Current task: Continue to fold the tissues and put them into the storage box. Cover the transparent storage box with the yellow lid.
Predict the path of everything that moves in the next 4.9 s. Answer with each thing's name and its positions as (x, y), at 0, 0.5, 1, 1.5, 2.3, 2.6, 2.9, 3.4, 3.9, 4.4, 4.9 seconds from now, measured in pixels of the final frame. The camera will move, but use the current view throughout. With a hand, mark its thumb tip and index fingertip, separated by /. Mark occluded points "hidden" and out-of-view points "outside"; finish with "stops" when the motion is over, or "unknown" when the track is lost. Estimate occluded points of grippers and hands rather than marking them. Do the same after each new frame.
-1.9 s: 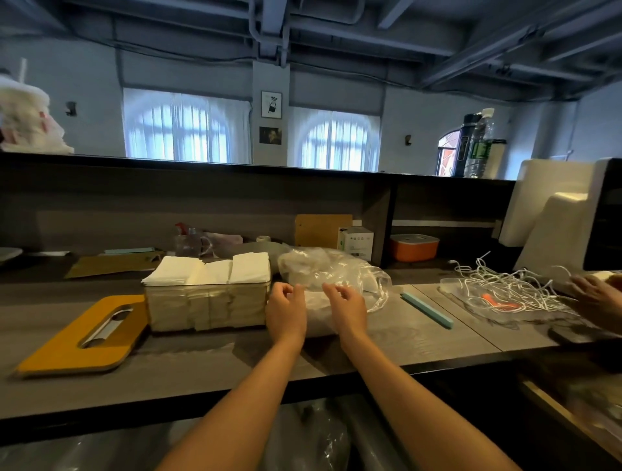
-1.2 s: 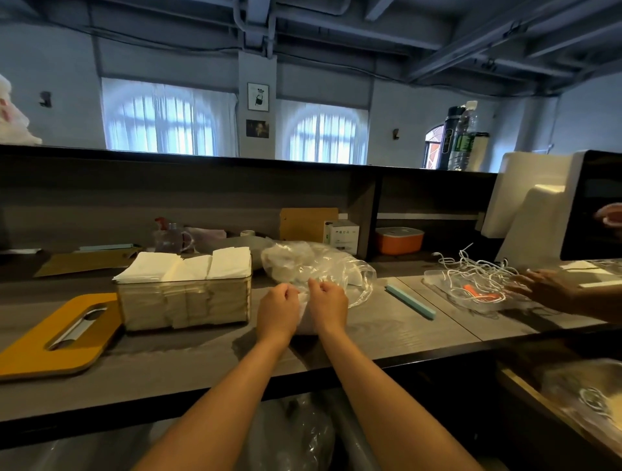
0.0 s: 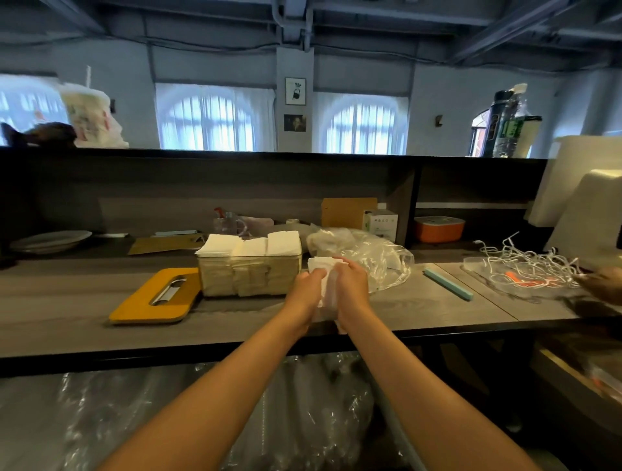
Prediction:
folded white tissues: (326, 280) (267, 239) (240, 234) (231, 245) (249, 242) (243, 243) (243, 243) (243, 243) (243, 243) hidden hidden
yellow slotted lid: (162, 294) (162, 294) (162, 294) (162, 294) (162, 294) (162, 294) (162, 294) (147, 290) (120, 275) (158, 214) (246, 212)
left hand: (321, 272)/(328, 276) (255, 229)/(259, 233) (220, 208)/(228, 225) (221, 213)/(226, 231) (244, 239)/(250, 245) (227, 206)/(242, 220) (173, 197)/(200, 209) (116, 268)/(130, 276) (71, 262)/(90, 269) (143, 225)/(144, 222) (230, 220)/(213, 215)

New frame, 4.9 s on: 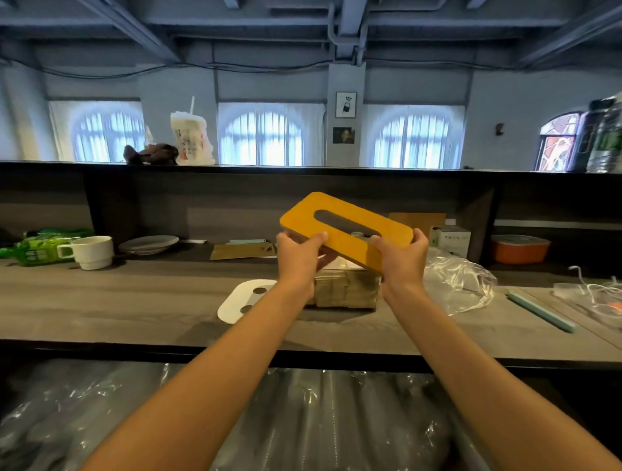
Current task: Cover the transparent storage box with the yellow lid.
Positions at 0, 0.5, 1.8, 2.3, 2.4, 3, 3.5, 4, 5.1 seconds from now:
yellow slotted lid: (346, 229) (341, 229) (332, 258) (334, 260) (333, 260) (332, 261) (331, 260) (332, 261) (325, 268)
transparent storage box: (344, 287) (344, 287) (344, 287) (344, 287) (344, 287) (333, 287) (332, 288) (333, 288) (331, 301)
left hand: (324, 236)/(307, 230) (310, 207)/(304, 219) (319, 256)/(313, 251) (321, 257)/(313, 244) (313, 252)/(306, 240) (290, 257)/(290, 252) (294, 256)/(292, 241) (299, 253)/(300, 250) (297, 247)/(301, 267)
right hand: (374, 233)/(414, 228) (367, 228)/(387, 220) (345, 254)/(346, 249) (348, 256)/(352, 247) (357, 254)/(364, 245) (367, 263)/(370, 255) (367, 255)/(363, 248) (363, 255)/(365, 246) (358, 264)/(381, 273)

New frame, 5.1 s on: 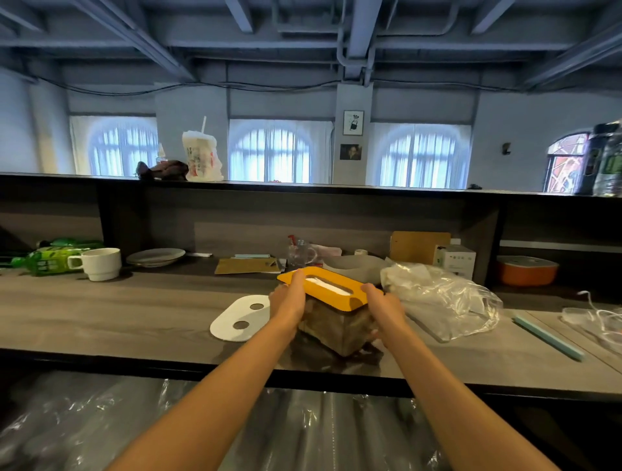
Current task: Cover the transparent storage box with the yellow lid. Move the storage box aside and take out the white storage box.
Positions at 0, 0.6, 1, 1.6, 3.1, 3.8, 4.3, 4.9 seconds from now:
yellow slotted lid: (327, 286) (303, 275) (295, 262) (288, 261) stops
transparent storage box: (332, 320) (307, 309) (295, 289) (284, 285) stops
white oval storage box: (356, 269) (356, 269) (356, 269) (357, 268) (370, 311) (362, 306) stops
clear plastic bag: (440, 298) (440, 298) (440, 298) (440, 298) (440, 298) (440, 298) (437, 281) (440, 285)
left hand: (300, 265)/(304, 285) (285, 264)/(280, 273) (275, 247)/(273, 256) (346, 260)/(325, 256) (342, 287)/(325, 280) (468, 281)/(469, 280) (449, 280)/(443, 280) (444, 283)/(438, 286)
right hand: (360, 283)/(383, 293) (312, 281)/(321, 292) (312, 261)/(313, 271) (382, 254)/(388, 259) (413, 297)/(414, 299) (495, 282)/(470, 291) (473, 264)/(459, 270) (481, 278)/(471, 284)

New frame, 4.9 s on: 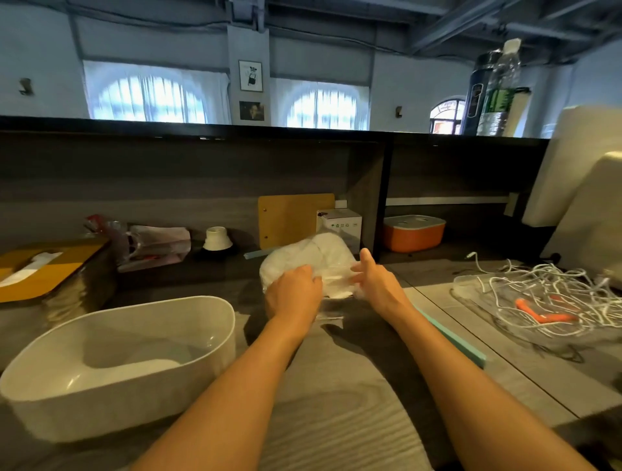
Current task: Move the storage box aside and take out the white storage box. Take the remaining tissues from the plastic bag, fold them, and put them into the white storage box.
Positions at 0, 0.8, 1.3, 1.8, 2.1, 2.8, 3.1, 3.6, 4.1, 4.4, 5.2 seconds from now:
clear plastic bag: (311, 271) (331, 281) (334, 284) (338, 286) (340, 283) (330, 288) (330, 286) (331, 287) (323, 284) (323, 289) (296, 276)
bunch of white tissues: hidden hidden hidden hidden hidden hidden hidden hidden (332, 282) (340, 279) (362, 256)
left hand: (314, 269)/(309, 272) (291, 245)/(305, 255) (293, 249)/(311, 263) (296, 254)/(312, 267) (299, 249)/(311, 267) (303, 255)/(313, 271) (300, 254)/(306, 268) (296, 246)/(303, 243) (316, 250)/(311, 258) (313, 253)/(314, 271) (292, 242)/(293, 232)
right hand: (362, 255)/(352, 262) (335, 250)/(330, 251) (327, 248)/(321, 258) (313, 259)/(319, 280) (322, 262)/(339, 278) (324, 269)/(323, 282) (328, 269)/(329, 281) (316, 278)/(326, 283) (312, 264)/(328, 257) (323, 258)/(331, 254) (368, 233)/(362, 239)

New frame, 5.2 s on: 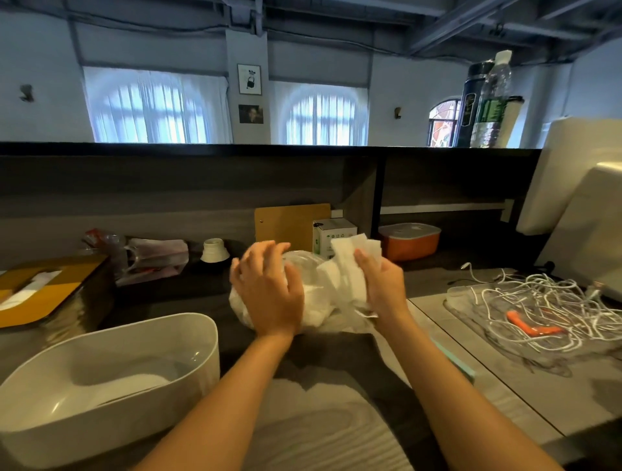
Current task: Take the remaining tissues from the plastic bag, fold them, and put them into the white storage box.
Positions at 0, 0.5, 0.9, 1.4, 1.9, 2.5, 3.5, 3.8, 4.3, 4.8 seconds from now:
clear plastic bag: (290, 291) (262, 295) stops
bunch of white tissues: (354, 272) (371, 275) (356, 294) (329, 287) (330, 293) (342, 293) (343, 302) (337, 299) (347, 298) (340, 304)
left hand: (285, 260)/(286, 249) (373, 293)/(371, 315) (329, 272)/(352, 279) (329, 284)/(321, 279) (326, 287)/(331, 282) (335, 292)/(332, 285) (346, 305)/(345, 287) (340, 293)/(337, 282) (344, 294)/(338, 278) (336, 278)/(338, 278)
right hand: (360, 249)/(354, 255) (385, 256)/(378, 261) (362, 268)/(353, 280) (373, 253)/(359, 251) (345, 270)/(340, 274) (357, 263)/(360, 262) (356, 277)/(357, 259) (353, 274)/(354, 268) (384, 265)/(383, 257) (348, 275)/(351, 260)

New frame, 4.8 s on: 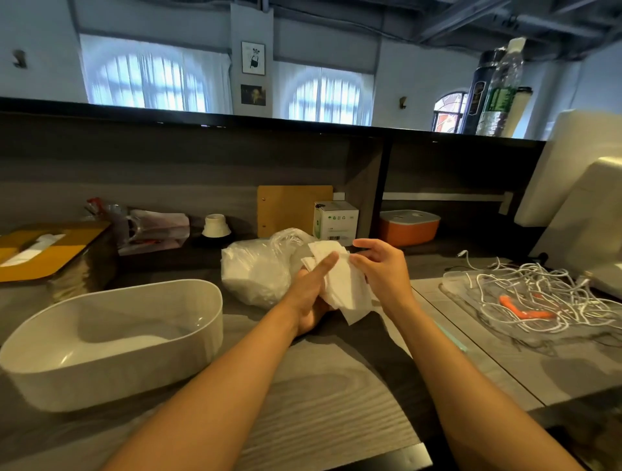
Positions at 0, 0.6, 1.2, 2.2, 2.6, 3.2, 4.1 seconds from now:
bunch of white tissues: (340, 280) (334, 271) (332, 272) (352, 265) (353, 267) (354, 271) (351, 276)
left hand: (338, 254)/(338, 256) (314, 253)/(325, 254) (304, 246)/(328, 255) (326, 265)/(332, 262) (324, 250)/(341, 257) (340, 275)/(343, 263) (348, 276)/(344, 253)
right hand: (350, 252)/(352, 239) (350, 256)/(348, 254) (342, 259)/(340, 249) (383, 225)/(377, 218) (371, 227)/(369, 221) (395, 221)/(393, 216) (356, 250)/(358, 243)

